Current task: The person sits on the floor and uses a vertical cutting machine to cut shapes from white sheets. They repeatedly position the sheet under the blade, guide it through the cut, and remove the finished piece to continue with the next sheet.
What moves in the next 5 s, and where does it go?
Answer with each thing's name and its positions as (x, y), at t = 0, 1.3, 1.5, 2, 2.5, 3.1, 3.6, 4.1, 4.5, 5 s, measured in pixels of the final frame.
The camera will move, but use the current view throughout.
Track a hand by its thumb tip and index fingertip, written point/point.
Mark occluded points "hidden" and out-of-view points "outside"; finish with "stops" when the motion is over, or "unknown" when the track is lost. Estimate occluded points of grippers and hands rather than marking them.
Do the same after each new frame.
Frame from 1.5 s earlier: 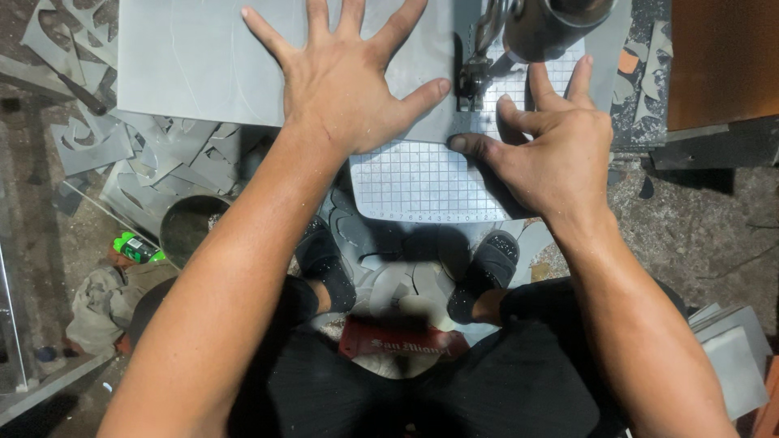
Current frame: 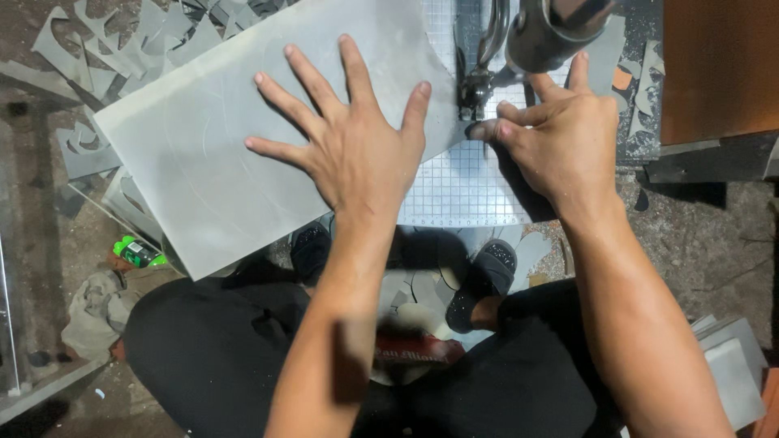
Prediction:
large pale gray-white sheet: (286, 128) (305, 163) (306, 161) (309, 156) (307, 169) (523, 279) (522, 293) (519, 285) (519, 276) (527, 256)
left hand: (424, 89)/(347, 38) (427, 182)/(426, 120) (427, 177)/(426, 115) (429, 166)/(426, 104) (432, 159)/(422, 94) (418, 254)/(424, 197) (421, 269)/(432, 212) (422, 260)/(431, 205) (423, 246)/(426, 164) (431, 226)/(429, 147)
right hand: (498, 124)/(501, 106) (423, 220)/(441, 170) (425, 215)/(440, 167) (425, 201)/(441, 155) (435, 201)/(445, 149) (471, 226)/(484, 181) (479, 239)/(493, 200) (477, 229)/(489, 193) (485, 209)/(489, 179) (490, 187)/(491, 157)

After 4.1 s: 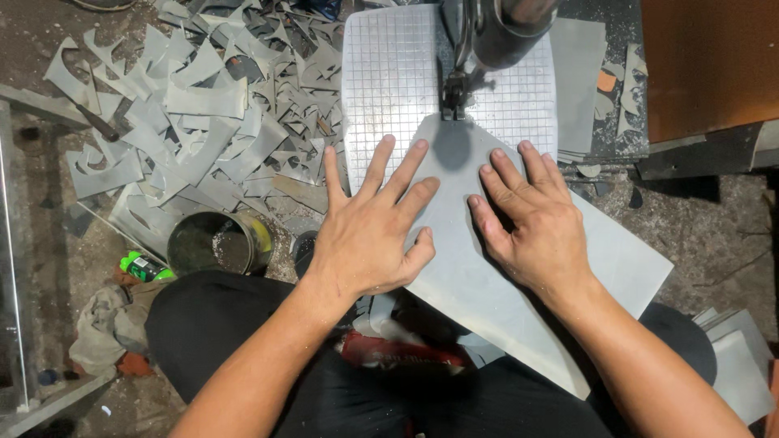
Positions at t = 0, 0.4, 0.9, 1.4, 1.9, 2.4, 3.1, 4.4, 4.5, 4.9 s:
large pale gray-white sheet: (516, 251) (515, 241) (521, 223) (525, 207) (525, 193) (528, 177) (538, 153) (548, 138) (546, 134) (543, 113)
left hand: (425, 232)/(432, 183) (425, 219)/(425, 144) (432, 201)/(428, 130) (437, 186)/(430, 117) (436, 170)/(432, 100) (439, 158)/(432, 90) (445, 144)/(430, 74) (432, 126)/(430, 70) (432, 124)/(430, 68) (433, 112)/(429, 58)
right hand: (475, 203)/(484, 170) (481, 184)/(483, 157) (484, 163)/(484, 136) (488, 148)/(487, 121) (488, 130)/(487, 105) (491, 115)/(488, 93) (494, 95)/(492, 84) (484, 148)/(507, 96) (484, 142)/(503, 92) (490, 125)/(502, 77)

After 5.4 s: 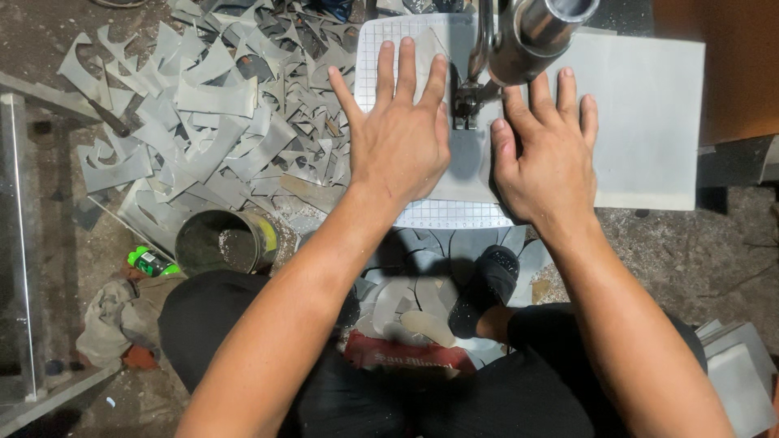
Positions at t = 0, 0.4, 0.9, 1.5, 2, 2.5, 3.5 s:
large pale gray-white sheet: (553, 119) (551, 109) (554, 99) (556, 111) (554, 102) (552, 83) (524, 44)
left hand: (439, 113)/(438, 58) (438, 103)/(436, 48) (440, 99)/(435, 44) (432, 98)/(441, 49) (441, 98)/(442, 41) (437, 85)/(434, 25) (416, 72)/(396, 15)
right hand: (499, 128)/(510, 84) (499, 117)/(502, 74) (499, 110)/(500, 89) (515, 125)/(535, 74) (499, 118)/(509, 83) (502, 112)/(504, 76) (488, 64)/(479, 21)

